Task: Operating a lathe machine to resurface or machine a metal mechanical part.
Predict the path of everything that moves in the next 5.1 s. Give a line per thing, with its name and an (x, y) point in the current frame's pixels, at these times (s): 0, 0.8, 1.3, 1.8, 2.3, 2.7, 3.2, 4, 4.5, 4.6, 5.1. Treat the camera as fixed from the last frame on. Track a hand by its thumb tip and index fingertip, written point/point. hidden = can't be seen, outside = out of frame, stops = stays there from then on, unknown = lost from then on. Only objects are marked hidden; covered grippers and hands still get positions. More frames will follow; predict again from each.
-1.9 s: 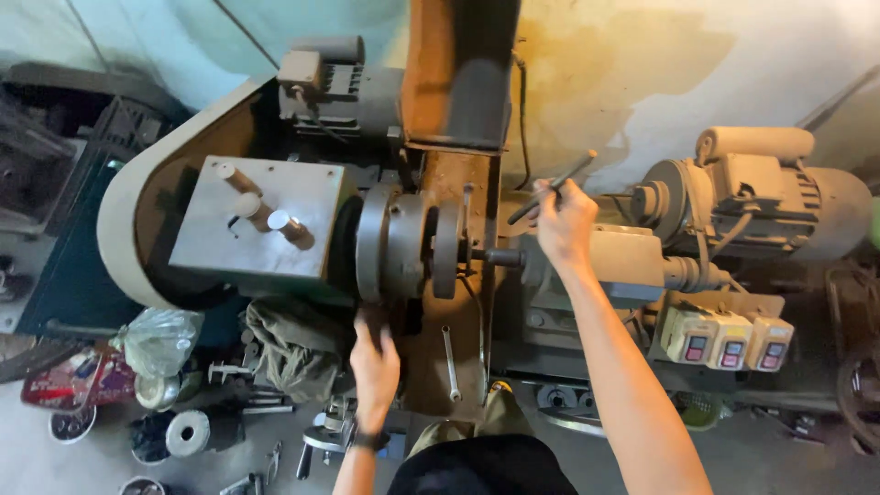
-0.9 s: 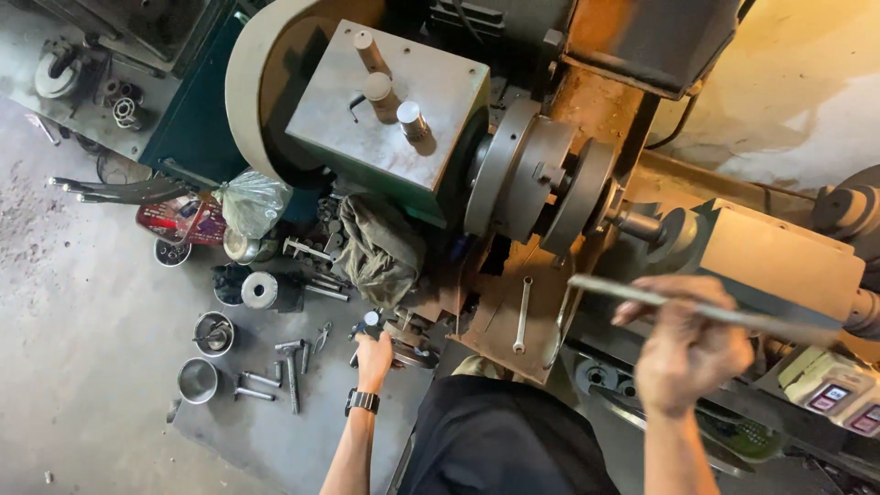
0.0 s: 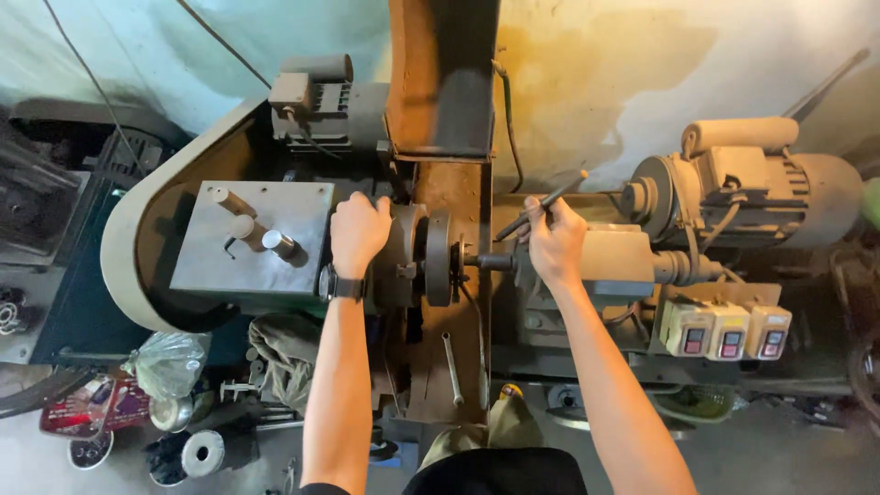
metal rod: (542, 205) (542, 204) (542, 215) (438, 385) (470, 357) (563, 215) (554, 216) (555, 219) (564, 219) (565, 218) (479, 171)
metal handwheel with dial: (381, 450) (381, 450) (381, 450) (350, 437) (350, 437) (355, 443) stops
left hand: (384, 200)/(366, 211) (393, 199)/(368, 203) (377, 383)/(356, 366) (342, 429)/(318, 437) (338, 429)/(322, 442) (376, 334)/(355, 308) (379, 249)/(355, 229) (382, 275)/(353, 253) (390, 233)/(365, 211) (390, 209)/(368, 205) (393, 205)/(377, 217)
right hand: (530, 199)/(527, 207) (530, 197)/(529, 207) (535, 206)/(530, 214) (425, 388)/(420, 391) (453, 359)/(443, 363) (553, 206)/(547, 214) (542, 211)/(538, 218) (544, 211)/(539, 220) (553, 214)/(554, 209) (559, 213)/(555, 210) (475, 165)/(471, 171)

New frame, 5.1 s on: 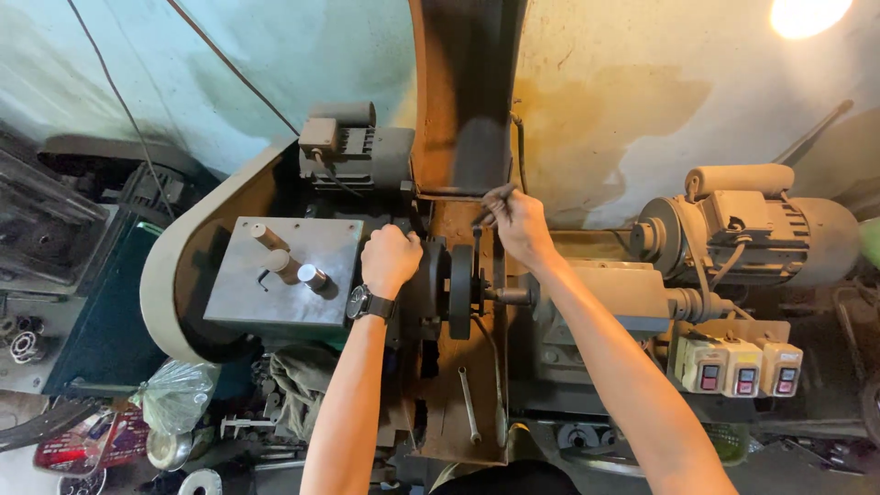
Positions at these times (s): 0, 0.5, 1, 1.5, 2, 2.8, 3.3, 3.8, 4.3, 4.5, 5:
metal rod: (496, 203) (557, 235) (555, 240) (551, 243) (548, 242) (488, 214) (552, 226) (554, 240) (560, 237) (559, 227) (485, 213)
left hand: (414, 233)/(397, 244) (409, 248)/(388, 237) (402, 321)/(369, 306) (401, 311)/(375, 291) (407, 266)/(389, 246) (417, 240)/(392, 250) (408, 251)/(389, 240) (407, 351)/(379, 331) (404, 304)/(377, 281) (399, 315)/(367, 295) (411, 232)/(394, 242)
right hand: (493, 198)/(489, 203) (548, 231)/(545, 233) (549, 233)/(544, 237) (546, 235)/(541, 240) (546, 233)/(540, 241) (481, 208)/(486, 226) (547, 217)/(542, 224) (549, 231)/(543, 237) (557, 229)/(549, 236) (566, 215)/(554, 225) (477, 201)/(479, 219)

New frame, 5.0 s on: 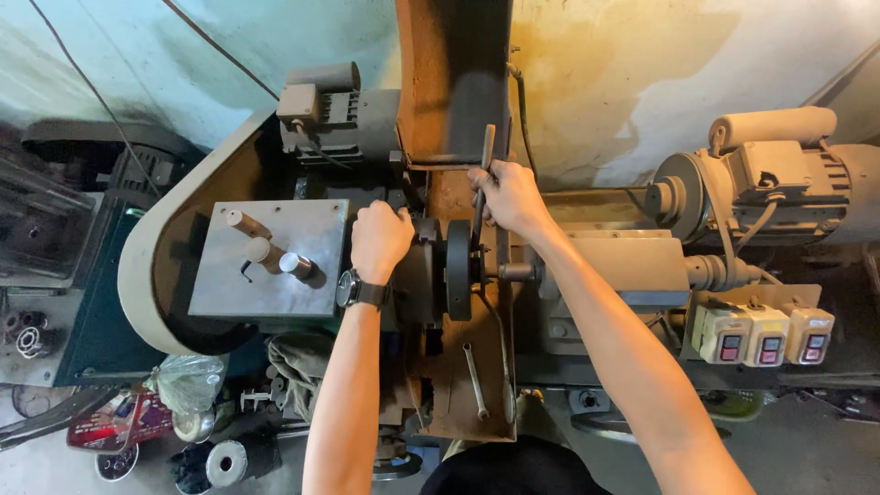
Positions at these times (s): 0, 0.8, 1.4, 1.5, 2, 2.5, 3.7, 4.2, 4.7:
metal rod: (483, 184) (552, 204) (555, 202) (553, 200) (555, 203) (495, 169) (548, 207) (551, 208) (545, 190)
left hand: (405, 209)/(388, 220) (400, 302)/(369, 286) (400, 237)/(370, 215) (395, 258)/(366, 238) (399, 248)/(371, 224) (410, 213)/(388, 228) (400, 232)/(380, 213) (405, 340)/(373, 322) (403, 217)/(382, 220)
right hand: (473, 172)/(476, 191) (544, 192)/(541, 200) (548, 189)/(543, 198) (549, 188)/(543, 198) (550, 192)/(545, 199) (494, 163)/(490, 166) (544, 197)/(539, 204) (546, 197)/(540, 205) (549, 174)/(537, 185)

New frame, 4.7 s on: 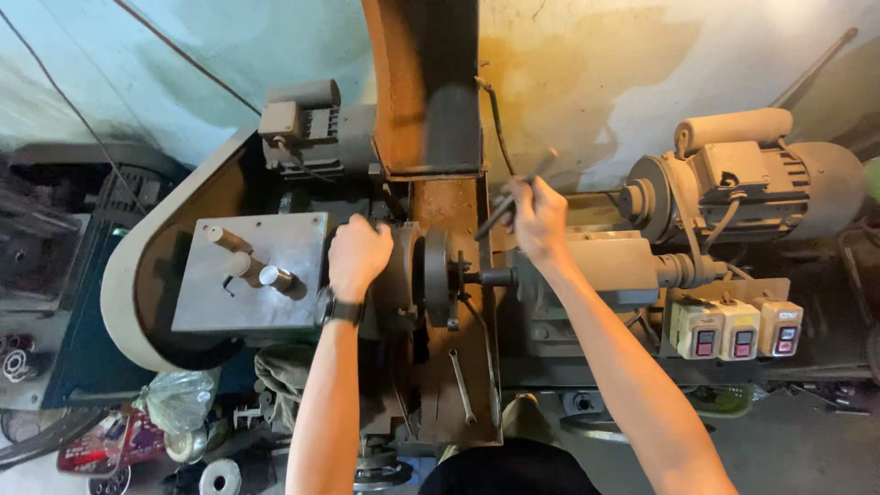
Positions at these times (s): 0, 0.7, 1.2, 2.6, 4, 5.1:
metal rod: (516, 194) (523, 176) (523, 204) (501, 194) (535, 201) (466, 376)
metal handwheel with dial: (378, 473) (378, 473) (378, 473) (378, 473) (378, 473) (358, 451)
left hand: (382, 225)/(362, 229) (383, 221)/(364, 234) (396, 345)/(362, 326) (383, 223)/(362, 230) (382, 337)/(347, 325) (348, 438)/(342, 446)
right hand: (519, 178)/(509, 189) (519, 165)/(513, 176) (514, 200)/(514, 203) (500, 181)/(495, 186) (527, 193)/(526, 200) (470, 372)/(457, 372)

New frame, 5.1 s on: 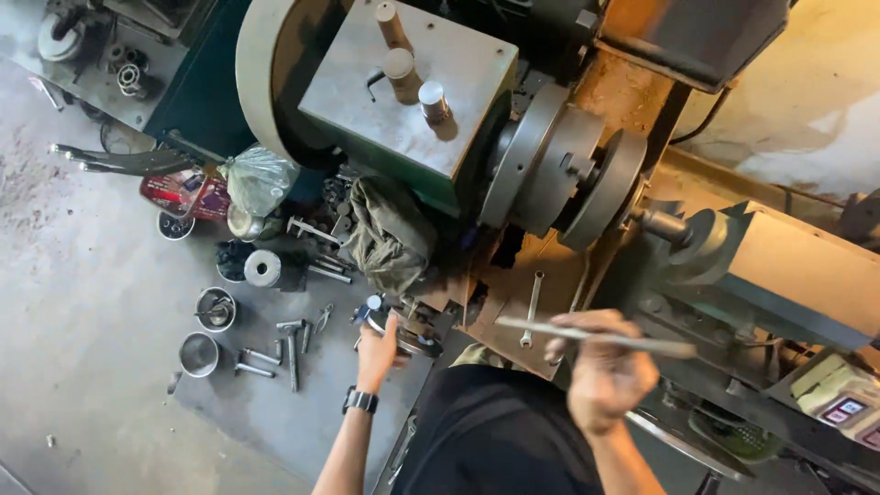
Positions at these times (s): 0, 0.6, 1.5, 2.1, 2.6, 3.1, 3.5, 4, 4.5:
metal rod: (595, 336) (742, 312) (755, 199) (747, 259) hidden hidden hidden (572, 330) (572, 330)
lathe chuck with clamped metal part: (558, 169) (558, 169) (555, 175) (559, 185) (544, 170) (545, 173) stops
metal handwheel with dial: (406, 336) (412, 333) (460, 374) stops
silver combination wrench: (532, 307) (532, 307) (532, 307) (532, 307) (532, 307) (533, 300) (625, 252) (612, 237) (606, 246)
left hand: (393, 317)/(382, 319) (392, 316)/(376, 323) (544, 145)/(525, 116) (533, 171)/(522, 134) (570, 93)/(533, 101) (572, 100)/(528, 105) (562, 103)/(527, 102) (561, 103)/(528, 103) (550, 108)/(520, 108)
right hand: (606, 334)/(583, 326) (749, 300)/(726, 292) (775, 189)/(758, 189) (783, 263)/(761, 250) (551, 311)/(541, 298) (520, 294)/(529, 292) (618, 249)/(620, 238) (600, 233)/(600, 223) (603, 249)/(606, 237)

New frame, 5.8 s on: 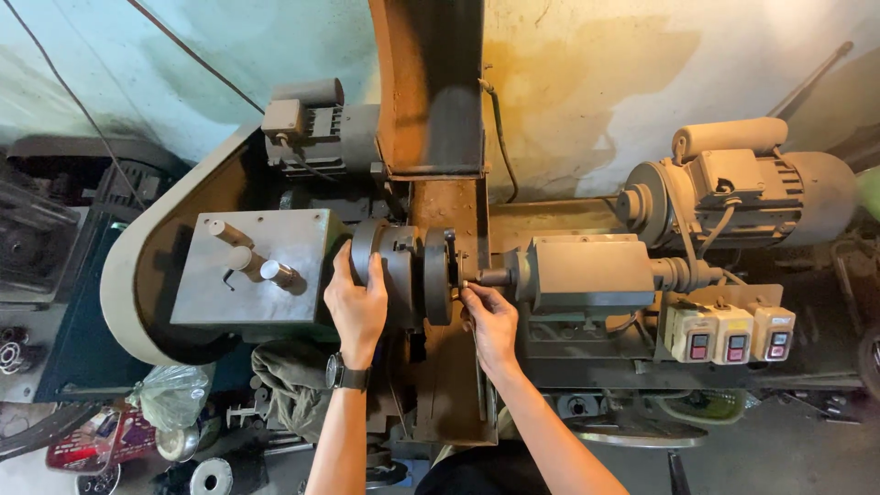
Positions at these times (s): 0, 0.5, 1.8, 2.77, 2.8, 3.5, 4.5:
metal handwheel with dial: (384, 470) (384, 470) (384, 470) (382, 454) (381, 452) stops
silver combination wrench: (467, 302) (484, 314) (466, 364) (465, 357) stops
left hand: (374, 256)/(351, 242) (380, 301)/(352, 286) (376, 255)/(351, 239) (375, 467)/(373, 464) (361, 466)/(359, 464) (394, 453)/(398, 443) (344, 444)/(331, 444)
right hand: (467, 293)/(464, 286) (488, 304)/(485, 296) (468, 327)/(473, 317) (420, 416)/(416, 403) (417, 420)/(413, 409) (411, 417)/(406, 409) (411, 424)/(408, 415)

